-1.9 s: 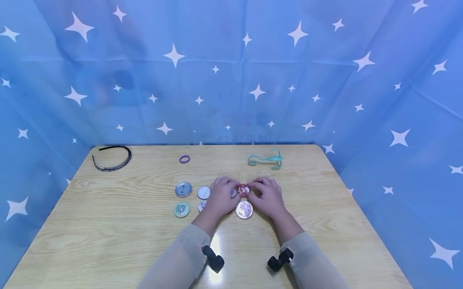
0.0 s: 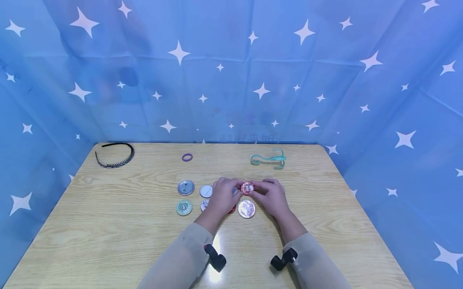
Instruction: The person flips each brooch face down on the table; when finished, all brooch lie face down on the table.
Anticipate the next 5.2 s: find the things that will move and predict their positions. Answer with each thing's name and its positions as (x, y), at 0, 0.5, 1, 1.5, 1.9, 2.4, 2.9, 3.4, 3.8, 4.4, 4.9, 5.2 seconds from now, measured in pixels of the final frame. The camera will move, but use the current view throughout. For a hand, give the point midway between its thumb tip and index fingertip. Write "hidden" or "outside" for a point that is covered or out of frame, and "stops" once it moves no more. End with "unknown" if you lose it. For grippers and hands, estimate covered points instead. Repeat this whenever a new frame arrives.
left hand: (249, 188) (249, 188) (249, 188) (249, 187) (251, 186) (252, 188) (252, 190) (252, 191) (252, 190) (253, 187) (248, 206) (248, 208)
right hand: (256, 188) (257, 187) (258, 187) (258, 188) (258, 188) (257, 189) (255, 192) (256, 192) (257, 191) (260, 190) (259, 201) (258, 204)

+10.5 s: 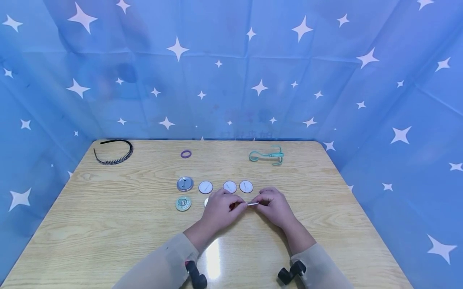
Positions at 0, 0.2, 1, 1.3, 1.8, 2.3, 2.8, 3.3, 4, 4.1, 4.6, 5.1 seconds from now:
left hand: (252, 205) (252, 206) (252, 204) (251, 205) (251, 205) (243, 199) (236, 195) (230, 202) stops
right hand: (258, 205) (258, 206) (254, 208) (253, 209) (252, 209) (249, 200) (237, 199) (234, 202) (235, 206) stops

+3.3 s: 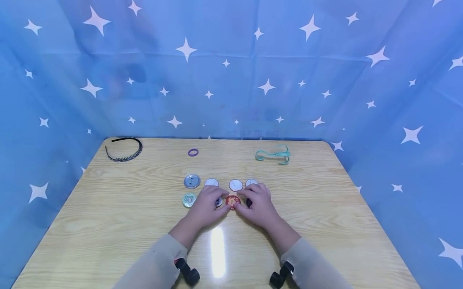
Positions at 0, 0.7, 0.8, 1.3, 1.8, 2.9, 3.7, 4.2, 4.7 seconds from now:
right hand: (240, 200) (241, 204) (241, 204) (241, 204) (242, 207) (241, 204) (239, 209) stops

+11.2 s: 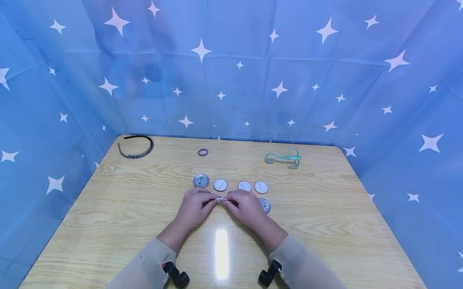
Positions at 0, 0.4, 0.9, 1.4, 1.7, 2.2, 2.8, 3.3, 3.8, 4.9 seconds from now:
left hand: (224, 200) (224, 200) (224, 199) (226, 202) (226, 205) (226, 208) (225, 207) (210, 192) (201, 193) (203, 201)
right hand: (229, 203) (229, 203) (229, 203) (228, 204) (227, 207) (228, 209) (229, 207) (226, 201) (211, 199) (207, 202)

